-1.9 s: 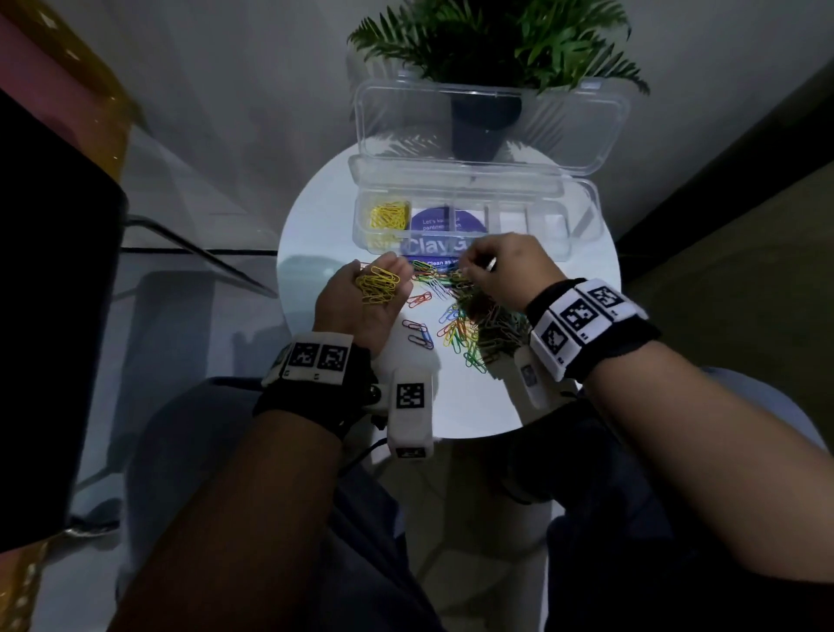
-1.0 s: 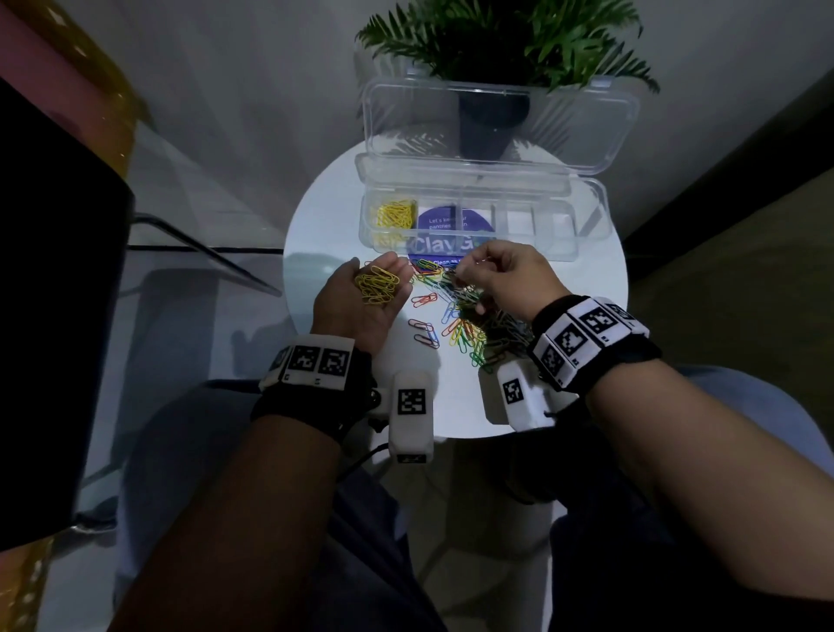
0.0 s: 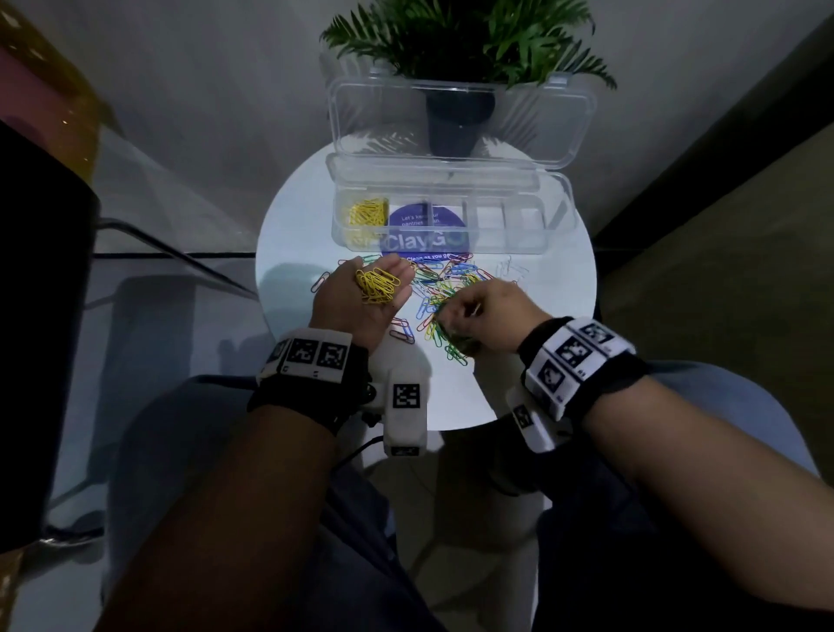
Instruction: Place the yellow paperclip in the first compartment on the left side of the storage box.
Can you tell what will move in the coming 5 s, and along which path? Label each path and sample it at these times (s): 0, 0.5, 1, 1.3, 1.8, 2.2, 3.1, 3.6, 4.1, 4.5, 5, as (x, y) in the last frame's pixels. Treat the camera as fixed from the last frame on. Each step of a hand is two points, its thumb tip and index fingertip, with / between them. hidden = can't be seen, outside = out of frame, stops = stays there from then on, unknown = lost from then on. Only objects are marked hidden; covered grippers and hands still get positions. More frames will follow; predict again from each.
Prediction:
left hand: (365, 260)/(402, 259) (359, 261)/(396, 260) (360, 260)/(396, 259) (362, 260)/(401, 259) (359, 259)/(402, 256) (354, 263)/(390, 261) (349, 262)/(378, 257) (374, 260)/(394, 249) (365, 263)/(396, 259) stops
right hand: (448, 319)/(441, 322) (432, 319)/(431, 321) (496, 265)/(496, 268) (451, 284)/(447, 286) (440, 287)/(435, 281) (433, 274)/(437, 274) (431, 273)/(437, 278) (374, 254)/(369, 251) (463, 341)/(462, 333) (463, 328)/(467, 324) (460, 332)/(451, 312)

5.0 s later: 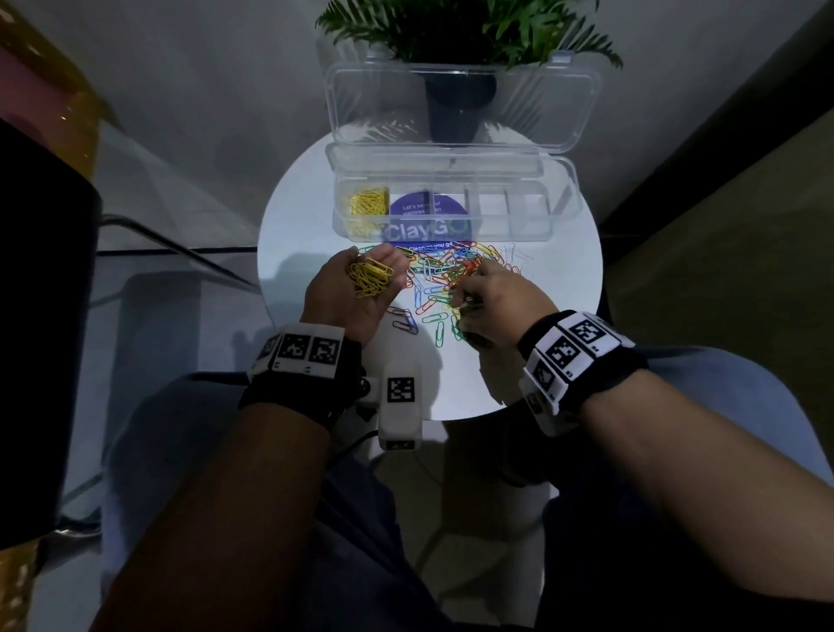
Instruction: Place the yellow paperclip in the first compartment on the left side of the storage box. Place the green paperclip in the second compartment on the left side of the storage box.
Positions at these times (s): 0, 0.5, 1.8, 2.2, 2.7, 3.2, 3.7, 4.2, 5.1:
bunch of yellow paperclips: (369, 275) (369, 275) (370, 275) (369, 274) (381, 276) (346, 227) (357, 215) (369, 202) (369, 202)
left hand: (361, 251)/(392, 247) (359, 250)/(392, 247) (360, 250)/(392, 247) (360, 250)/(391, 246) (378, 253)/(408, 242) (329, 205)/(365, 196) (369, 140)/(383, 138) (345, 259)/(357, 256) (384, 293)/(388, 290)
right hand: (463, 322)/(454, 302) (457, 313)/(456, 299) (453, 307)/(451, 296) (451, 291)/(449, 297) (400, 259)/(397, 248) (453, 245)/(445, 245) (485, 264)/(473, 265) (426, 289)/(402, 272) (419, 264)/(414, 258)

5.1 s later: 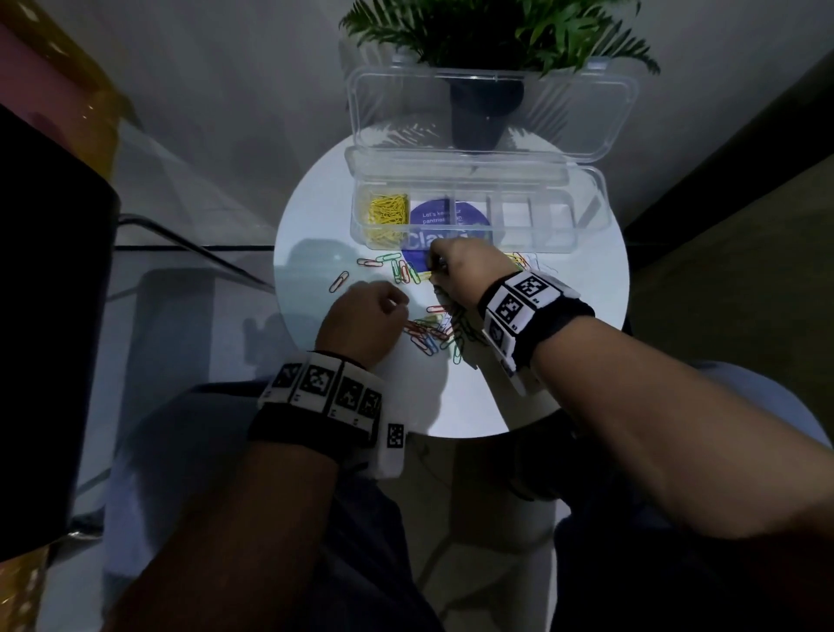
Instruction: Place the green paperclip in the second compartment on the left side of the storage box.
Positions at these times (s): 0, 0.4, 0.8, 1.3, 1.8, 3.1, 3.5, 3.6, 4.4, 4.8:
bunch of yellow paperclips: hidden hidden hidden (409, 288) (408, 290) (399, 292) (397, 290) (396, 289) (394, 290) (387, 293)
left hand: (402, 304)/(405, 300) (399, 314)/(402, 298) (430, 307)/(427, 303) (420, 272)/(441, 274) (402, 267)/(417, 269) (396, 265)/(407, 267) (391, 264)/(422, 265) (390, 263)/(419, 264) (405, 271)/(428, 274) (386, 267)/(399, 271)
right hand: (437, 274)/(432, 267) (457, 271)/(449, 264) (479, 274)/(479, 278) (460, 281)/(449, 275) (504, 342)/(501, 338) (490, 291)/(475, 284) (469, 292)/(479, 284) (473, 287)/(478, 286) (413, 294)/(422, 293) (472, 296)/(478, 298)

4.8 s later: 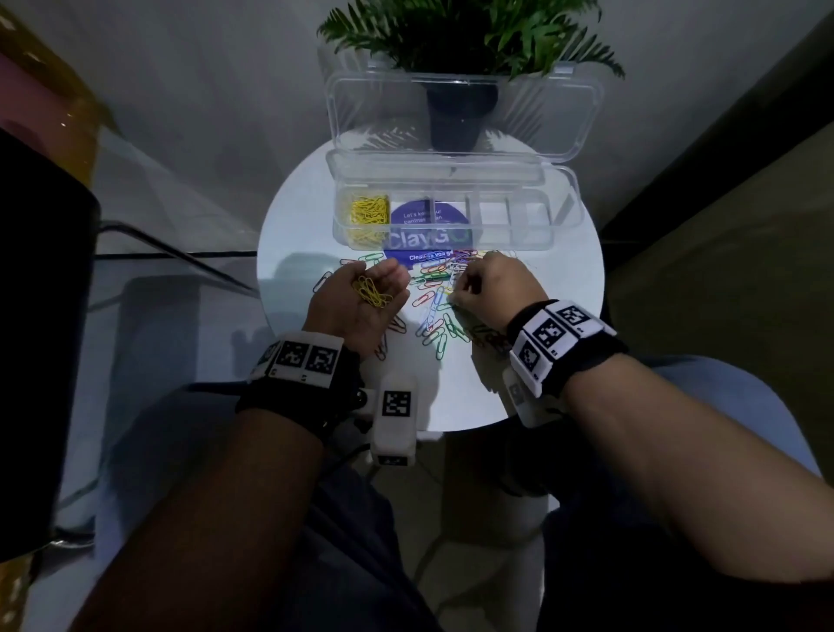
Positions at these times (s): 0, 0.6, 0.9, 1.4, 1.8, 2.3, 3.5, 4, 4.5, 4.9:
bunch of yellow paperclips: (370, 292) (371, 291) (369, 290) (376, 291) (391, 288) (388, 289) (378, 289) (378, 289) (388, 292) (377, 286)
left hand: (369, 266)/(381, 270) (367, 266)/(395, 265) (366, 266)/(388, 264) (371, 265)/(395, 265) (391, 264)/(408, 262) (389, 262)/(405, 261) (375, 263)/(406, 260) (376, 262)/(393, 263) (392, 267)/(408, 263) (380, 262)/(390, 264)
right hand: (454, 293)/(460, 295) (448, 301)/(456, 301) (446, 300)/(451, 302) (444, 278)/(445, 284) (470, 252)/(464, 253) (480, 321)/(461, 314) (470, 292)/(467, 289) (467, 295)/(472, 294) (406, 275)/(403, 275) (460, 251)/(459, 258)

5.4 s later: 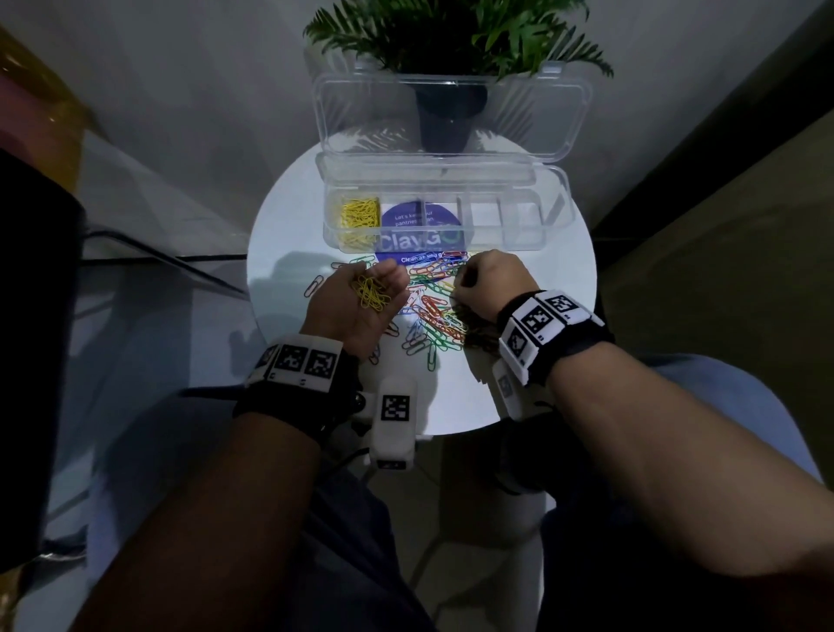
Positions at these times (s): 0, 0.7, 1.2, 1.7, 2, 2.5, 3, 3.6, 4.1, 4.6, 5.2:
bunch of yellow paperclips: (371, 291) (374, 292) (373, 291) (375, 294) (377, 293) (381, 292) stops
left hand: (369, 264)/(388, 265) (371, 264)/(389, 265) (372, 262)/(396, 262) (375, 268)/(395, 267) (385, 275)/(404, 269) (378, 267)/(403, 265) (385, 266)/(411, 268) (378, 265)/(402, 266) (377, 265)/(409, 266) (395, 263)/(419, 259) (384, 268)/(414, 265)
right hand: (461, 286)/(462, 291) (481, 285)/(476, 290) (472, 287)/(467, 284) (459, 271)/(461, 276) (382, 295)/(379, 289) (494, 268)/(480, 261) (487, 261)/(481, 253) (475, 278)/(474, 276) (485, 265)/(484, 272) (404, 269)/(397, 266) (478, 306)/(464, 308)

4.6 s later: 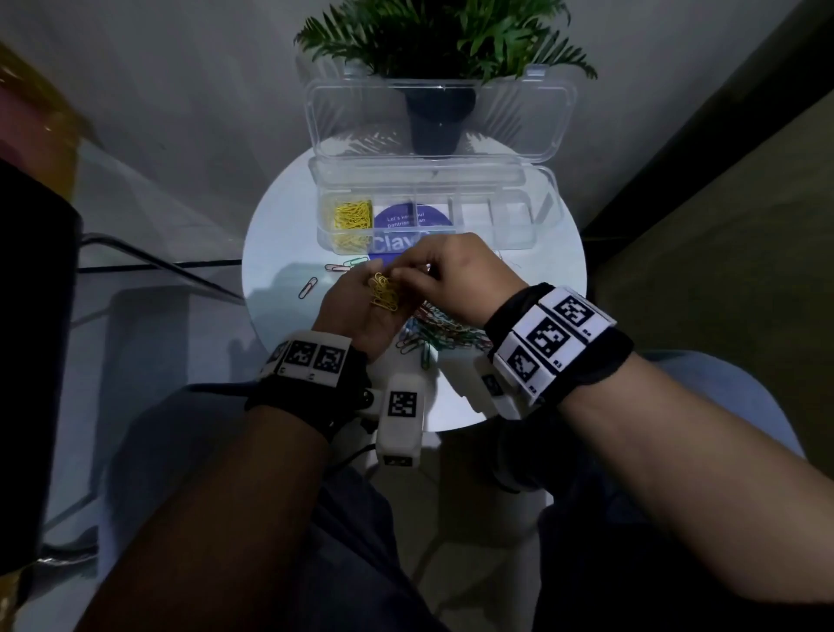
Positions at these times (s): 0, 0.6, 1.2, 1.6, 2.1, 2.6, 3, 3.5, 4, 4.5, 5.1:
yellow paperclip: hidden hidden (470, 295) (468, 302) (465, 276) (459, 278) (462, 280) (463, 270) hidden hidden hidden
right hand: (396, 269)/(389, 267) (470, 305)/(457, 308) (482, 291)/(485, 294) (471, 318)/(474, 309) (476, 279)/(462, 270) (468, 283)/(454, 274) (474, 286)/(464, 277) (474, 272)/(474, 276) (399, 284)/(409, 283) (504, 305)/(501, 299) (496, 303)/(493, 304)

